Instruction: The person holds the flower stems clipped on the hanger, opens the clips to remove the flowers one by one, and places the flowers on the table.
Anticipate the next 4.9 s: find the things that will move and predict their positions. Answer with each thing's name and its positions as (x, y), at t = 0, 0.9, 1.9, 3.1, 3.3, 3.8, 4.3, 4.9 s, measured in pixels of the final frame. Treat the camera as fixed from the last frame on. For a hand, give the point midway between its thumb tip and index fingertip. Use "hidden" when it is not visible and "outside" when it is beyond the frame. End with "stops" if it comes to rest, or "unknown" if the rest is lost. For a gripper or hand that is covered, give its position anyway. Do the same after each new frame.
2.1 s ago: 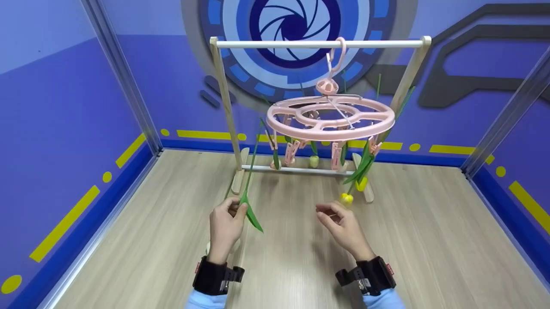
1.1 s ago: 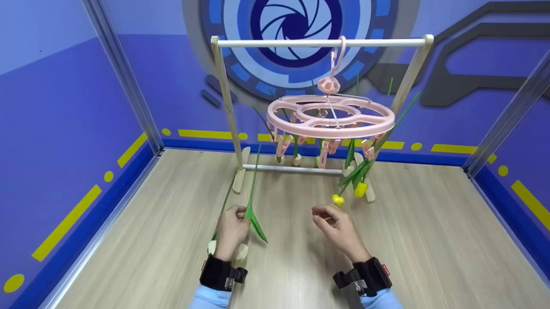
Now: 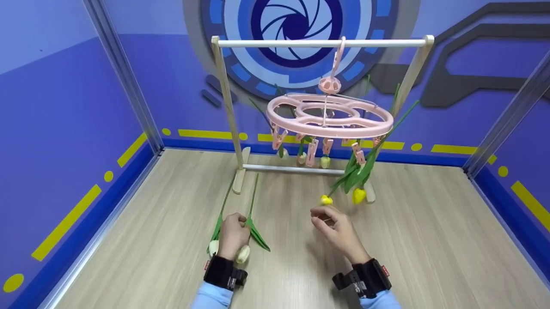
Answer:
left hand: (251, 226) (251, 230) (256, 225) (311, 213) (319, 210) (337, 196) (348, 181) (349, 181)
right hand: (315, 218) (315, 218) (320, 217) (368, 186) (376, 178) (384, 160) (381, 153) (372, 156)

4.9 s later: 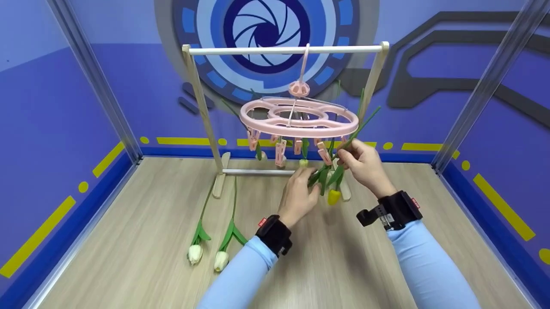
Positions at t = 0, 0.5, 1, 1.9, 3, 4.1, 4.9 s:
yellow tulip: (321, 172) (317, 174) (314, 175) (308, 177) (299, 179) (297, 181) (294, 183)
left hand: (321, 180) (322, 182) (319, 182) (313, 184) (304, 187) (303, 190) (301, 190)
right hand: (341, 154) (334, 158) (326, 162) (317, 165) (314, 160) (307, 160) (308, 164)

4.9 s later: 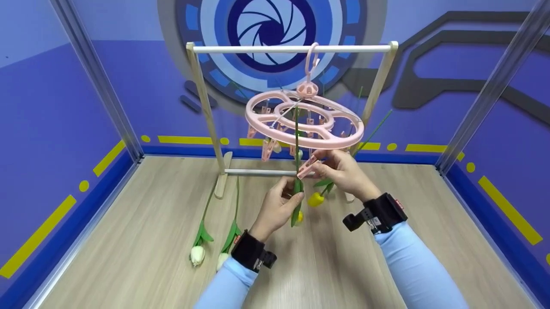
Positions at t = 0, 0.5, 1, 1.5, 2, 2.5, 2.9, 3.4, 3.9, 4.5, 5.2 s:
yellow tulip: (298, 185) (297, 185) (295, 185) (293, 184) (292, 185) (292, 185) (292, 185) (290, 187) (290, 188) (284, 192) (271, 193)
left hand: (305, 191) (303, 192) (301, 192) (299, 192) (298, 193) (297, 194) (297, 194) (296, 195) (295, 197) (289, 200) (277, 199)

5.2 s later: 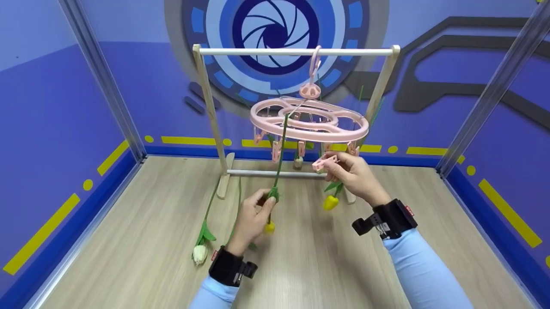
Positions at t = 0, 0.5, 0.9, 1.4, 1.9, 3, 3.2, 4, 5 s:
yellow tulip: (274, 192) (262, 192) (254, 192) (247, 194) (241, 199) (252, 210) (253, 213) (262, 224) (259, 226)
left hand: (280, 199) (268, 198) (261, 199) (253, 200) (246, 205) (255, 216) (257, 218) (263, 228) (257, 229)
right hand: (326, 165) (331, 171) (336, 174) (337, 193) (334, 205) (327, 218) (326, 219) (321, 222) (319, 224)

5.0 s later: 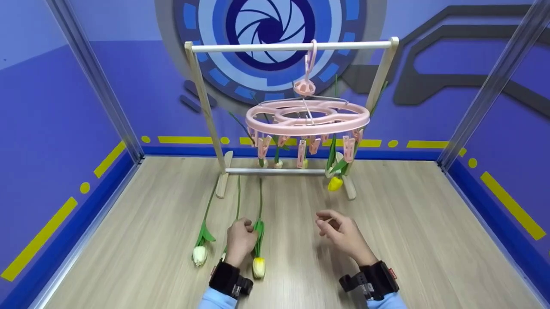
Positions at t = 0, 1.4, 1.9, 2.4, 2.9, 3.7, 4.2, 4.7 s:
pale pink tulip: (261, 158) (261, 158) (261, 158) (261, 158) (259, 160) (264, 173) (270, 183) (274, 188)
pink round clip hanger: (308, 116) (308, 116) (308, 116) (308, 116) (308, 117) (313, 118) (317, 118) (319, 119)
left hand: (257, 228) (254, 206) (253, 175) (254, 152) (258, 146) (269, 159) (276, 166) (284, 173)
right hand: (319, 222) (323, 211) (319, 196) (310, 189) (302, 184) stops

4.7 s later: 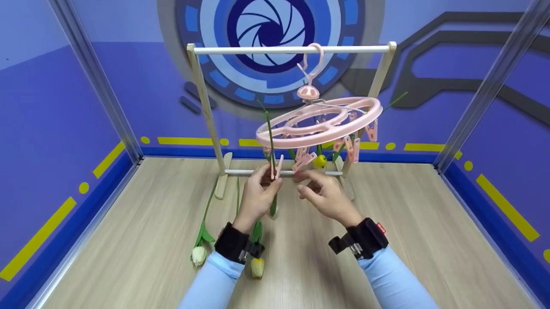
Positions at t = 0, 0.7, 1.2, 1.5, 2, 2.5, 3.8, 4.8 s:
pale pink tulip: (274, 188) (281, 189) (285, 190) (287, 193) (286, 196) (284, 196) (280, 198) (277, 199)
left hand: (283, 174) (286, 181) (290, 184) (291, 187) (293, 195) (293, 201) (287, 206) (285, 209)
right hand: (298, 185) (293, 174) (290, 169) (288, 169) (290, 171) (292, 172) (294, 176) (297, 176)

